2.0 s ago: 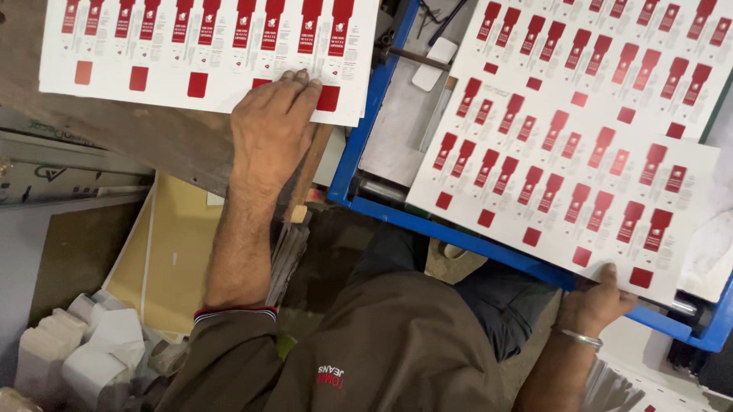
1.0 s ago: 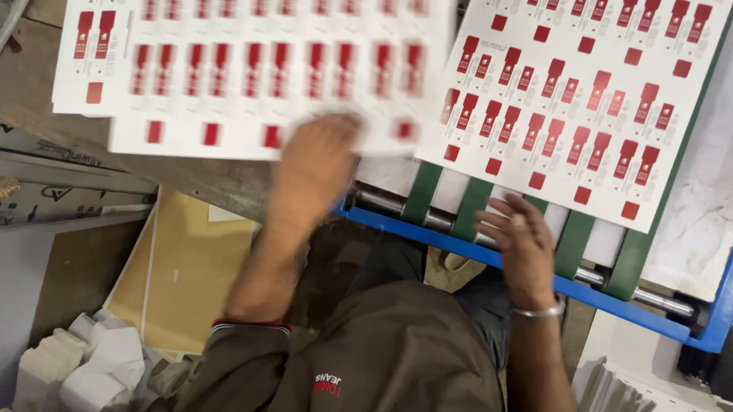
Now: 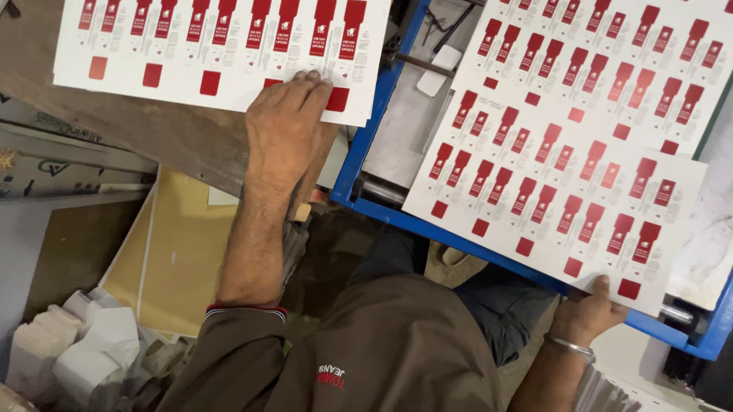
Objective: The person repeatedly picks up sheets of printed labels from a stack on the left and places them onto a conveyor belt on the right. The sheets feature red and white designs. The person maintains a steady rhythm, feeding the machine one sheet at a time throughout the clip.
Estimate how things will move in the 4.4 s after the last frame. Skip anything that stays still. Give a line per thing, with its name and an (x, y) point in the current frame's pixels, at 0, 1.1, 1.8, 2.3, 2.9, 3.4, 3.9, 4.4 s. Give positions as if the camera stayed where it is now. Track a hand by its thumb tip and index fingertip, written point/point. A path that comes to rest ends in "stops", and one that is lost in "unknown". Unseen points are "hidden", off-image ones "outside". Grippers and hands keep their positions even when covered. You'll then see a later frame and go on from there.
white sheet with red labels: (555, 197) (620, 6) (620, 6) (620, 6) (620, 6) (620, 6) (620, 6) hidden
white sheet with red labels: (223, 23) (223, 23) (178, 17) (405, 118) (607, 142) (582, 123) (595, 91) (595, 91)
white sheet with red labels: hidden hidden hidden outside outside outside outside (466, 81)
left hand: (326, 102)/(326, 82) (275, 101)/(269, 66) (256, 81)/(251, 55) (458, 242)/(461, 201) (300, 95)/(305, 70) (296, 99)/(303, 80) (259, 99)/(268, 59) (417, 194)/(412, 142)
right hand: (604, 275)/(622, 261) (552, 274)/(551, 265) (484, 284)/(464, 270) (500, 210)/(504, 182) (638, 224)/(649, 225) (630, 196)/(638, 182) (578, 205)/(566, 197) (541, 184)/(549, 165)

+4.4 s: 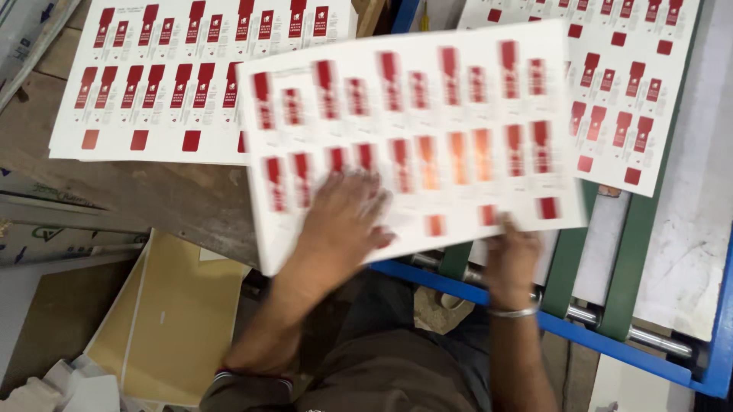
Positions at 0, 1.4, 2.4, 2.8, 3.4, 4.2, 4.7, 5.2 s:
white sheet with red labels: (410, 143) (524, 61) (524, 61) (524, 61) (524, 61) hidden hidden hidden
white sheet with red labels: (183, 74) (202, 76) (545, 178) (517, 166) (535, 47) stops
white sheet with red labels: hidden hidden (212, 77) (212, 77) (208, 79) (399, 145) (540, 184) (535, 167)
left hand: (389, 237)/(379, 192) (247, 157)/(251, 126) (289, 156)/(293, 134) (287, 153)/(292, 136) (282, 170)/(283, 142) (392, 227)/(382, 186) (290, 152)/(293, 132) (292, 153)/(295, 137)
right hand: (507, 218)/(512, 201) (557, 234)/(546, 228) (612, 255)/(619, 252) (594, 251)/(604, 245) (577, 240)/(567, 233) (507, 212)/(521, 192) (604, 255)/(616, 238) (603, 236)/(596, 226)

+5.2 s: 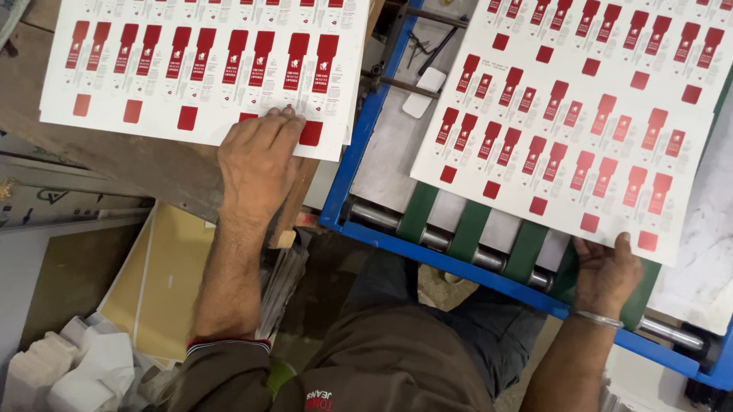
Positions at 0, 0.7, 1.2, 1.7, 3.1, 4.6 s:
white sheet with red labels: (561, 154) (593, 56) (593, 56) (593, 56) hidden hidden
white sheet with red labels: (204, 44) (359, 112) (582, 161) (566, 186) (683, 99) (683, 99)
white sheet with red labels: hidden (206, 42) (206, 42) (206, 42) (504, 127) (562, 129)
white sheet with red labels: hidden hidden hidden hidden (204, 42) (191, 61)
left hand: (296, 135)/(299, 118) (431, 239)/(437, 198) (300, 137)/(301, 105) (290, 137)/(299, 116) (345, 172)/(328, 126) (273, 145)/(269, 116)
right hand: (629, 235)/(621, 223) (458, 224)/(459, 192) (642, 245)/(660, 231) (627, 266)/(640, 254) (589, 215)/(605, 195) (594, 246)/(584, 238)

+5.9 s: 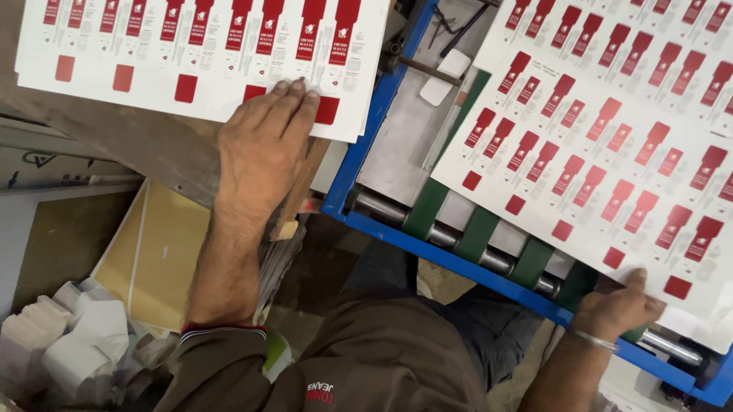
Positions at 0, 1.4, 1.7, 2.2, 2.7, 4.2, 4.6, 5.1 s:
white sheet with red labels: (596, 177) (664, 51) (664, 51) (664, 51) (664, 51) hidden hidden hidden
white sheet with red labels: (200, 23) (319, 56) (448, 121) (608, 171) (589, 152) outside stops
white sheet with red labels: hidden hidden outside outside outside (623, 140) (592, 163) (592, 132)
left hand: (307, 120)/(310, 93) (339, 168)/(352, 134) (436, 236)/(440, 192) (305, 107)/(309, 82) (302, 114)/(308, 99) (332, 118)/(329, 75) (322, 113)/(330, 90) (322, 124)/(329, 93)
right hand: (644, 267)/(657, 272) (488, 231)/(484, 191) (511, 212)/(512, 191) (646, 263)/(658, 260) (643, 244)/(647, 229) (653, 228)/(666, 234) (634, 243)/(651, 234) (643, 220)/(634, 206)

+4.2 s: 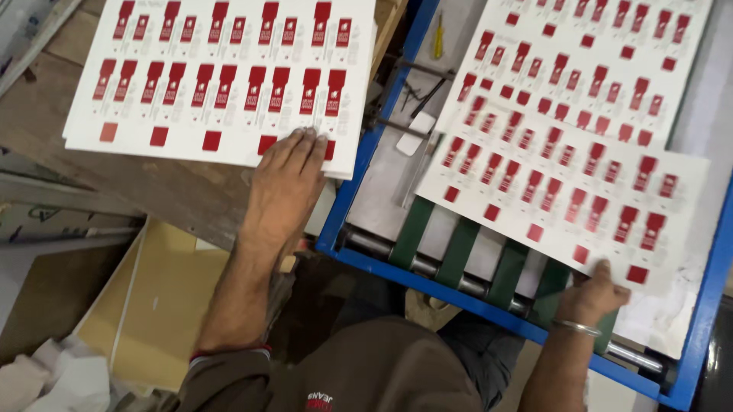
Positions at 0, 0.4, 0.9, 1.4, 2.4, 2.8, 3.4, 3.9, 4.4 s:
white sheet with red labels: (561, 185) (541, 205) (539, 180) (574, 103) (574, 103) (574, 103) (574, 103) hidden hidden
white sheet with red labels: (223, 71) (223, 71) (223, 71) (340, 123) (533, 204) (571, 32) stops
white sheet with red labels: hidden hidden hidden (221, 74) (221, 74) (221, 74) (205, 98) (199, 83) (430, 176)
left hand: (323, 173)/(320, 140) (314, 169)/(321, 151) (314, 177)/(320, 153) (413, 229)/(417, 202) (311, 163)/(312, 139) (308, 164)/(304, 133) (304, 160)/(298, 131) (266, 146)/(268, 127) (375, 237)/(366, 190)
right hand: (600, 259)/(613, 264) (587, 273)/(600, 264) (591, 252)/(583, 241) (462, 233)/(460, 205) (587, 282)/(598, 270) (578, 282)/(567, 271) outside outside (533, 238)/(547, 225)

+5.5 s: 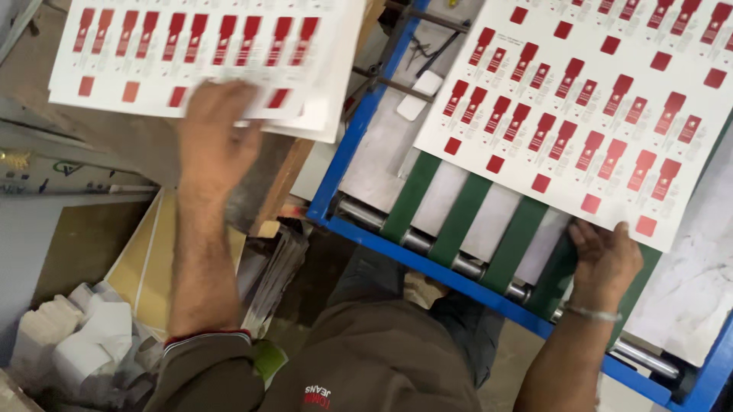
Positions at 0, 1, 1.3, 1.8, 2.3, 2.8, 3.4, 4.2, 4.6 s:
white sheet with red labels: (575, 132) outside outside outside outside outside hidden hidden hidden
white sheet with red labels: (195, 29) (196, 52) (193, 51) (306, 19) (605, 50) (590, 71) outside stops
white sheet with red labels: hidden hidden hidden (209, 7) (209, 7) (209, 7) (266, 32) (584, 130) (582, 111)
white sheet with red labels: hidden hidden hidden hidden hidden hidden outside outside (218, 24)
left hand: (254, 122)/(250, 92) (212, 147)/(205, 125) (211, 150)/(203, 122) (304, 157)/(306, 113) (348, 163)/(323, 108) (282, 133)/(287, 108) (327, 131)/(330, 94) (311, 127)/(305, 104) (300, 130)/(299, 108)

